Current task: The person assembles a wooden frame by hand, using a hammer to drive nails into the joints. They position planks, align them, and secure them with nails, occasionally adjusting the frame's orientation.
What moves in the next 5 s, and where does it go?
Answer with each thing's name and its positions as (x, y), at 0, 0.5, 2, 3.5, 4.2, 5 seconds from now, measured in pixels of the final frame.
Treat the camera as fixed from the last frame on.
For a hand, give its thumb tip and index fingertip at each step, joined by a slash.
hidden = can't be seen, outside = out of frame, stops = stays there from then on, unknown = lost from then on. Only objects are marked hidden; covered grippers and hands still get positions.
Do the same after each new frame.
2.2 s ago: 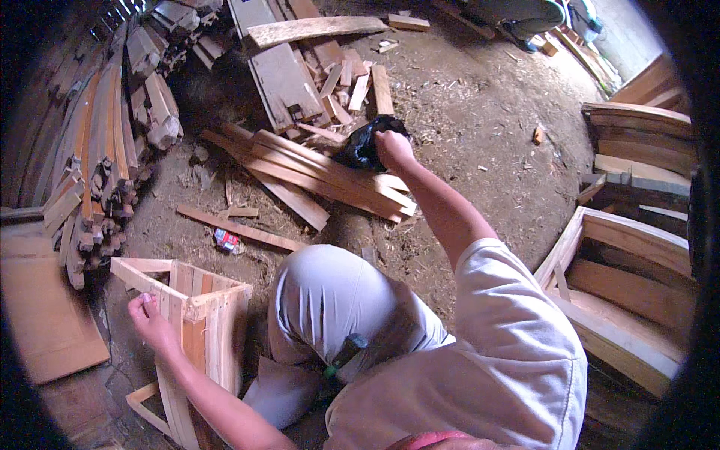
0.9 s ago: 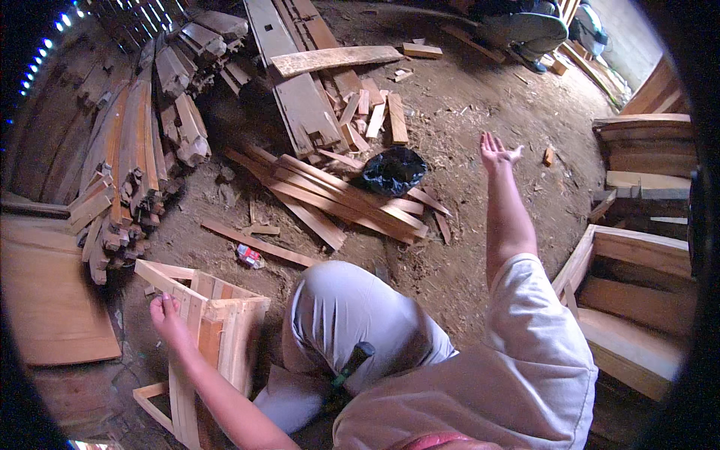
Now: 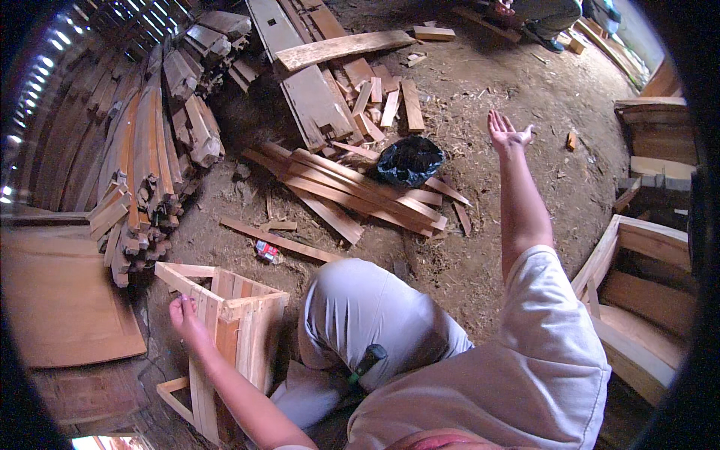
small brown piece: hidden hidden (466, 311) (442, 256) outside outside
left hand: (182, 296)/(186, 298) (180, 299)/(185, 298) (171, 293)/(173, 292) (177, 291)/(182, 291) stops
right hand: (533, 126)/(502, 117) (534, 128)/(504, 119) (469, 312)/(466, 301) (450, 255)/(444, 261) outside outside

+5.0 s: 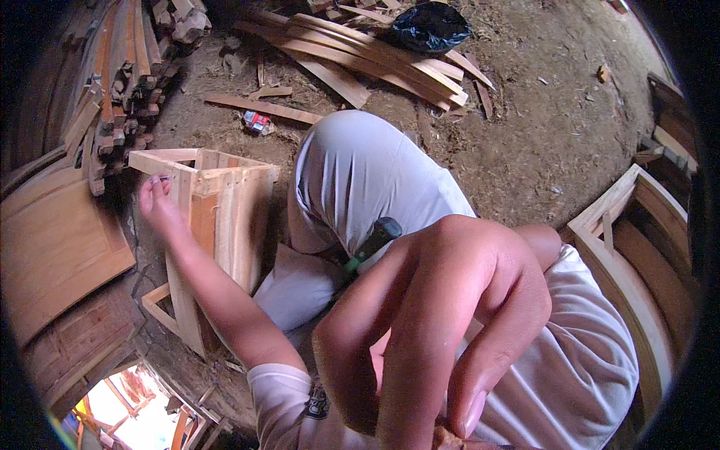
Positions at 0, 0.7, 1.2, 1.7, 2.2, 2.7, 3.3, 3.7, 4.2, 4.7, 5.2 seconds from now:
small bunch of metal nails: (162, 178) (165, 179) (164, 182) (166, 178) (154, 185) (160, 186) (155, 196) (149, 194) (382, 90) (375, 109) (366, 102)
small brown piece: (447, 438) (492, 95) (495, 157) hidden hidden hidden hidden hidden hidden hidden hidden
left hand: (152, 177)/(158, 175) (155, 180)/(159, 176) (154, 183)/(160, 181) (156, 179)/(161, 177) (149, 183)/(150, 178) (152, 185)/(154, 183) (151, 189)/(154, 186) (143, 185)/(144, 181) (375, 84)/(382, 79) (371, 109)/(374, 109) (361, 108)/(368, 105)
right hand: (456, 437)/(385, 442) (489, 89)/(486, 91) (495, 145)/(497, 148) (537, 71)/(532, 73) (395, 146)/(394, 135) (434, 23)/(430, 22) (430, 31)/(433, 38) (449, 27)/(446, 31) (405, 91)/(396, 56) (389, 101)/(366, 43) (382, 95)/(372, 53)

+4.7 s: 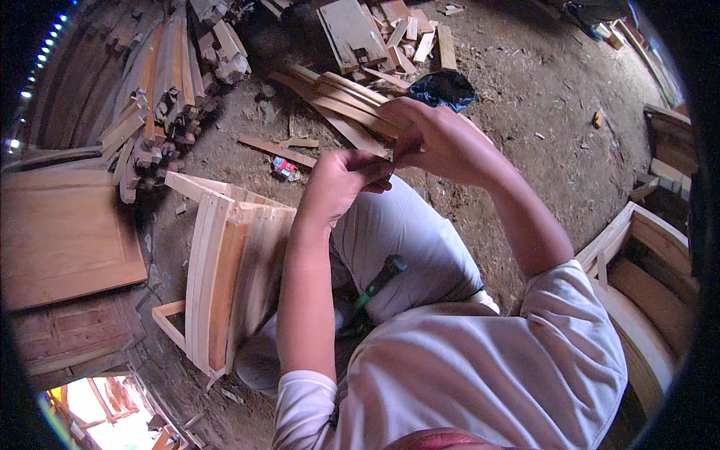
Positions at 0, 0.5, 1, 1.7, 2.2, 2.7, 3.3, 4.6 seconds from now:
small bunch of metal nails: (389, 166) (383, 161) (386, 168) (380, 171) (381, 171) (380, 173) (379, 172) (357, 205)
left hand: (386, 166)/(389, 167) (378, 165)/(384, 163) (377, 165)/(382, 162) (375, 169)/(379, 171) (377, 169)/(381, 169) (377, 172)/(381, 172) (377, 173)/(380, 172) (356, 200)/(350, 174)
right hand: (400, 160)/(385, 112) (395, 156)/(389, 120) (397, 173)/(385, 144) (388, 186)/(383, 160) (391, 184)/(383, 160) (388, 184)/(383, 162) (389, 182)/(382, 162) (407, 191)/(409, 185)

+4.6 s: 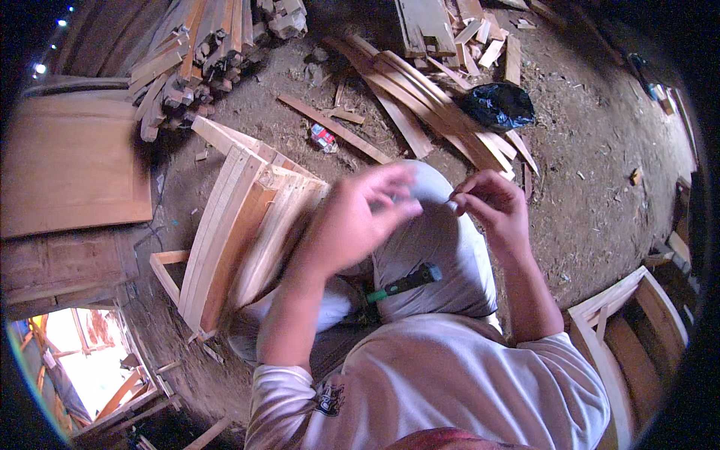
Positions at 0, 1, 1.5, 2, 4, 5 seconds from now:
hammer with green and black handle: (394, 289) (387, 304) (392, 303) stops
small bunch of metal nails: (407, 200) (225, 167) (240, 141) (239, 139) (221, 153) (389, 193)
left hand: (408, 195)/(406, 165) (230, 169)/(230, 162) (241, 139)/(241, 136) (241, 138)/(239, 136) (224, 153)/(224, 147) (387, 198)/(377, 169)
right hand: (457, 199)/(461, 193) (414, 311)/(414, 283) (423, 312)/(410, 286) (423, 311)/(406, 285) (525, 104)/(524, 103) (399, 183)/(395, 180)

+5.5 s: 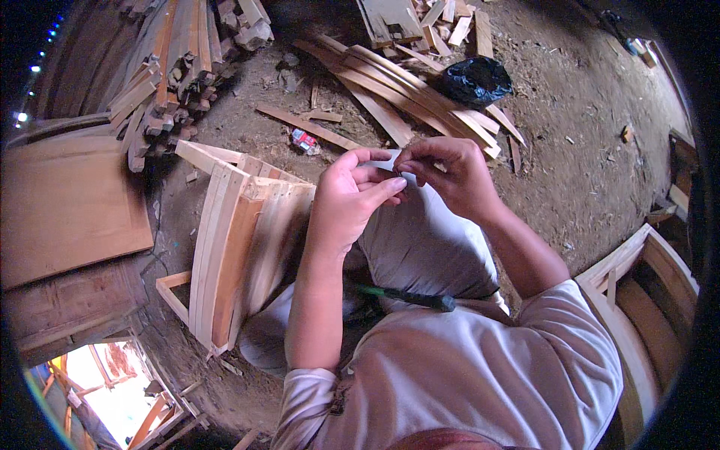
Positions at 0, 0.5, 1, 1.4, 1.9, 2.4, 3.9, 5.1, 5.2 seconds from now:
small bunch of metal nails: (401, 175) (411, 158) (401, 153) (402, 153) (404, 152) (429, 176) (399, 202) stops
left hand: (401, 181)/(388, 154) (410, 154)/(393, 132) (402, 150)/(383, 131) (402, 150)/(384, 131) (404, 150)/(387, 128) (423, 174)/(407, 141) (394, 206)/(379, 170) stops
right hand: (407, 167)/(402, 162) (476, 102)/(469, 98) (466, 84)/(464, 86) (477, 86)/(476, 87) (482, 88)/(478, 86) (445, 175)/(438, 168) (406, 194)/(404, 192) (402, 197)/(400, 196) (402, 196)/(400, 196)

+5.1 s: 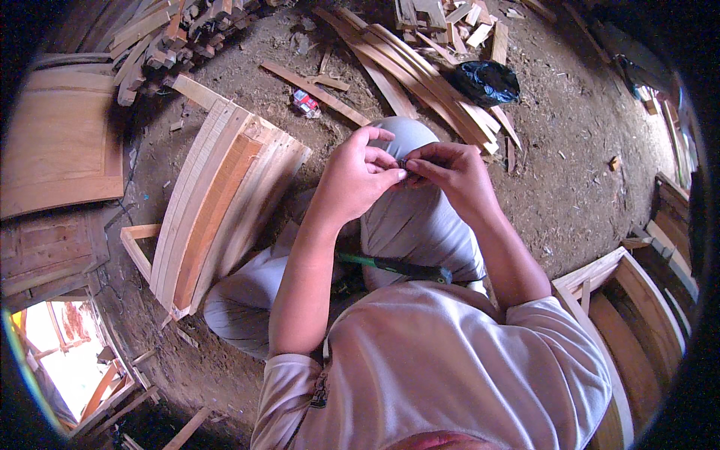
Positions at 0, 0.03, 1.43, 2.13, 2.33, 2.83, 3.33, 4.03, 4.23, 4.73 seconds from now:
hammer with green and black handle: (388, 265) (388, 265) (388, 265) (388, 265) (388, 265) (388, 265) (371, 264) (372, 261) (371, 251) (372, 252)
small bunch of metal nails: (405, 170) (405, 170) (392, 172) (368, 164) (337, 186) (307, 224) (205, 165) (200, 123) (218, 101) (221, 102)
left hand: (402, 172)/(391, 138) (401, 173)/(391, 139) (382, 167)/(383, 164) (359, 166)/(360, 159) (328, 190)/(328, 182) (296, 230)/(297, 223) (205, 166)/(206, 163) (194, 124)/(195, 120) (217, 101)/(217, 98) (220, 104)/(220, 97)
right hand: (412, 163)/(408, 163) (411, 163)/(407, 163) (403, 178)/(407, 150) (428, 170)/(425, 156) (507, 103)/(504, 93) (440, 181)/(431, 167) (396, 268)/(389, 261) (401, 268)/(400, 249) (400, 260)/(399, 243) (398, 261)/(397, 245)

